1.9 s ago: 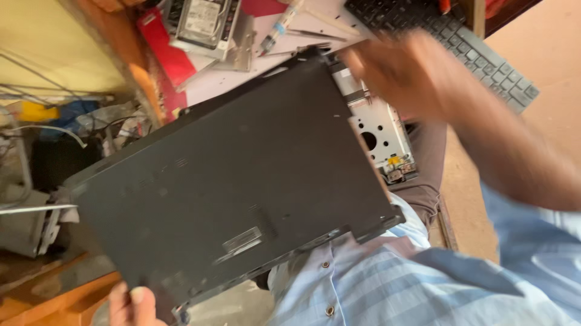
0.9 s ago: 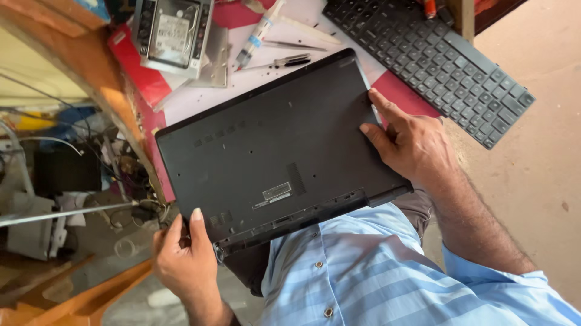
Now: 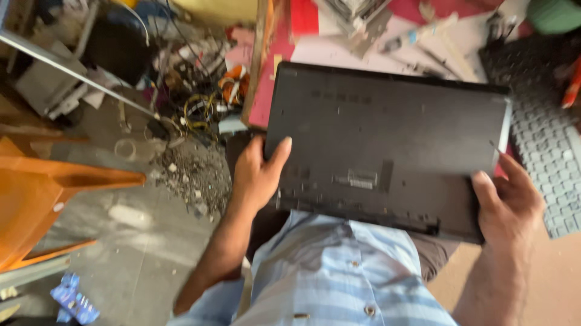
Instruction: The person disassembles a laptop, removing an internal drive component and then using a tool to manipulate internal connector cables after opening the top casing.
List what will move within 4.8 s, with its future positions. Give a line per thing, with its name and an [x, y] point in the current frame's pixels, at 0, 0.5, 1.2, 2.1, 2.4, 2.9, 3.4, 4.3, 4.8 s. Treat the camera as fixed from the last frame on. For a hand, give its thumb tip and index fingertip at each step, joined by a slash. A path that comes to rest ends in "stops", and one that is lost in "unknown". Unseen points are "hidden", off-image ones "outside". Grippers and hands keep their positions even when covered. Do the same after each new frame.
black Dell laptop: [386, 149] [409, 72] [380, 138] [392, 169] [386, 187] [381, 205] [369, 185] [352, 155] [348, 153]
left hand: [289, 142]/[278, 136] [268, 77]/[264, 64] [273, 115]/[273, 115] [264, 137]/[263, 125] [266, 153]/[267, 138] [277, 164]/[278, 156] [241, 171]/[255, 164] [231, 138]/[241, 138] [237, 141]/[248, 135]
right hand: [478, 171]/[498, 155] [507, 132]/[521, 126] [494, 221]/[504, 146] [507, 202]/[511, 168] [510, 193]/[505, 178] [408, 180]/[418, 153] [468, 227]/[459, 207] [457, 191]/[461, 153] [450, 162]/[443, 146]

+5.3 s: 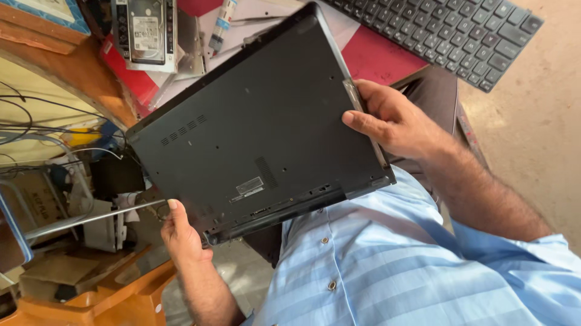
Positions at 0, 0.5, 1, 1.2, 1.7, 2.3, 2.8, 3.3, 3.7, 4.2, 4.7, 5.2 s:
black Dell laptop: [259, 136] [268, 130] [237, 122] [239, 134] [239, 139] [249, 133] [250, 133] [250, 133] [250, 133] [249, 124] [263, 120] [262, 119]
silver hard drive caddy: [145, 33] [145, 33] [145, 33] [145, 33] [145, 33] [145, 33] [145, 33] [164, 30] [149, 29] [434, 78] [407, 95] [398, 100]
left hand: [170, 203]/[189, 197] [192, 187]/[209, 190] [170, 193]/[184, 186] [188, 206]/[194, 190] [186, 211]/[195, 204] [186, 193]/[198, 188] [208, 195]/[174, 188] [271, 160]/[228, 132] [264, 158]/[221, 130] [257, 162]/[218, 133] [244, 173]/[216, 145] [243, 173]/[214, 147]
right hand: [345, 121]/[330, 102] [367, 157]/[358, 83] [345, 140]/[346, 67] [348, 173]/[349, 108] [361, 140]/[362, 142] [348, 142]/[342, 143] [295, 140]/[288, 96] [180, 34]/outside outside [475, 96]/[498, 62] [439, 109]/[453, 74] [435, 108]/[442, 72]

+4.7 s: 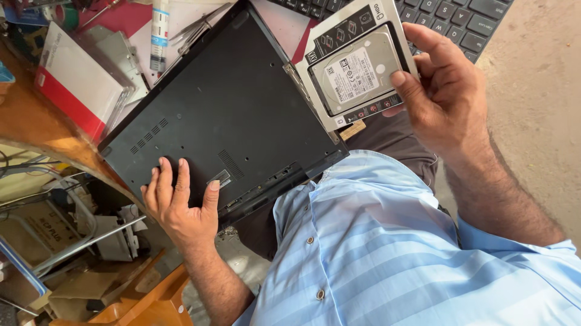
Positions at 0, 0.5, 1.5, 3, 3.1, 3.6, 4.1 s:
black Dell laptop: [227, 122] [226, 122] [218, 145] [203, 142] [204, 144] [208, 143] [209, 141]
silver hard drive caddy: [356, 67] [348, 75] [359, 108] [366, 127] [364, 128] [365, 122] [361, 106]
left hand: [219, 181]/[186, 160] [218, 182]/[184, 162] [152, 211]/[151, 220] [143, 209]/[143, 213] [144, 209]/[142, 213] [146, 210]/[144, 215] [148, 211]/[148, 216]
right hand: [395, 75]/[403, 30] [392, 74]/[393, 29] [396, 125]/[400, 88] [382, 96]/[410, 108] [381, 95]/[407, 107] [380, 88]/[412, 106] [371, 75]/[407, 94]

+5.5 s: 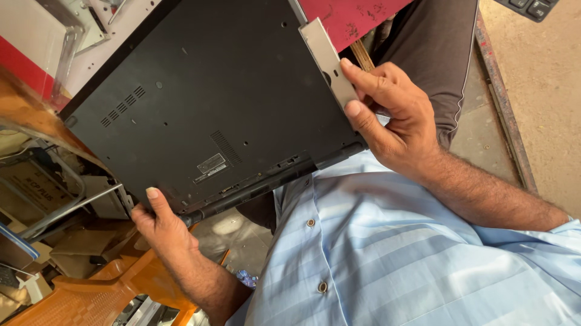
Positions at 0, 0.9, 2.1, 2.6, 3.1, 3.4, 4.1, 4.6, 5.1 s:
black Dell laptop: [213, 100] [219, 105] [188, 111] [179, 109] [207, 116] [227, 108] [229, 101] [234, 104] [238, 106]
silver hard drive caddy: [329, 68] [325, 67] [279, 111] [303, 83] [319, 96] [333, 90] [318, 76] hidden hidden
left hand: [150, 193]/[153, 196] [152, 198]/[142, 189] [143, 192]/[123, 173] [154, 177]/[140, 159] [161, 189]/[144, 170] [170, 193]/[150, 180] [171, 188]/[150, 170] [178, 185]/[158, 167] [175, 183]/[156, 171]
right hand: [346, 108]/[344, 68] [333, 152]/[343, 73] [337, 176]/[344, 86] [335, 174]/[328, 94] [347, 172]/[333, 81] [354, 167]/[335, 72] [366, 78]/[356, 25] [358, 93]/[353, 15] [346, 71]/[351, 11]

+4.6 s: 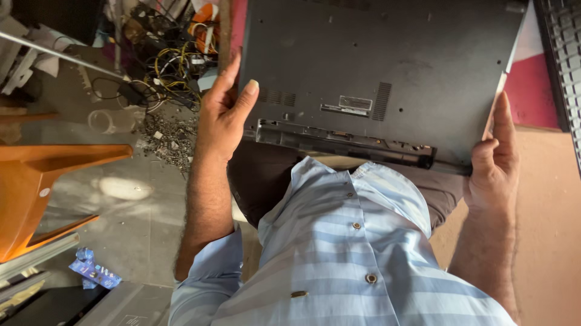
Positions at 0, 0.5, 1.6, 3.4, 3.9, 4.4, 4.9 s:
black Dell laptop: [372, 77] [357, 81] [381, 111] [375, 79] stops
metal tweezers: outside outside outside hidden hidden hidden [527, 184]
left hand: [252, 87]/[240, 55] [260, 84]/[244, 56] [254, 61]/[248, 61] [285, 175]/[270, 106] [291, 161]/[288, 119] [276, 156]/[268, 120] [281, 153]/[244, 99]
right hand: [487, 142]/[501, 101] [459, 126]/[482, 98] [534, 107]/[548, 111] [445, 163]/[450, 152] outside unknown

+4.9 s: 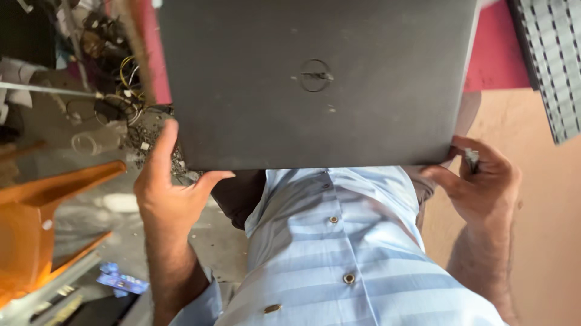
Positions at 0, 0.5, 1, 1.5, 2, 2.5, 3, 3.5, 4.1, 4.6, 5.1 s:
black Dell laptop: [316, 74] [306, 69] [300, 81] [289, 88] [264, 98] [292, 76] [296, 66] [307, 66] [325, 53] [327, 48] [312, 46]
metal tweezers: [470, 158] [418, 170] [297, 184] [303, 229] outside hidden hidden hidden [547, 107] [554, 79] [521, 71]
left hand: [230, 170]/[174, 126] [223, 168]/[133, 140] [235, 174]/[143, 145] [217, 170]/[157, 150] [212, 169]/[158, 154] [214, 164]/[163, 143] [210, 162]/[170, 139] [196, 159]/[157, 139] [176, 123]/[155, 103] [183, 124]/[171, 102] [199, 115]/[180, 98]
right hand: [425, 168]/[450, 145] [380, 164]/[411, 126] [306, 183]/[298, 138] [312, 169]/[304, 160] [302, 89]/[303, 72] [370, 73]/[380, 59] [421, 62]/[436, 53] [504, 81]/[512, 83] [500, 71]/[494, 92] [499, 70]/[488, 90] [481, 59]/[474, 72]

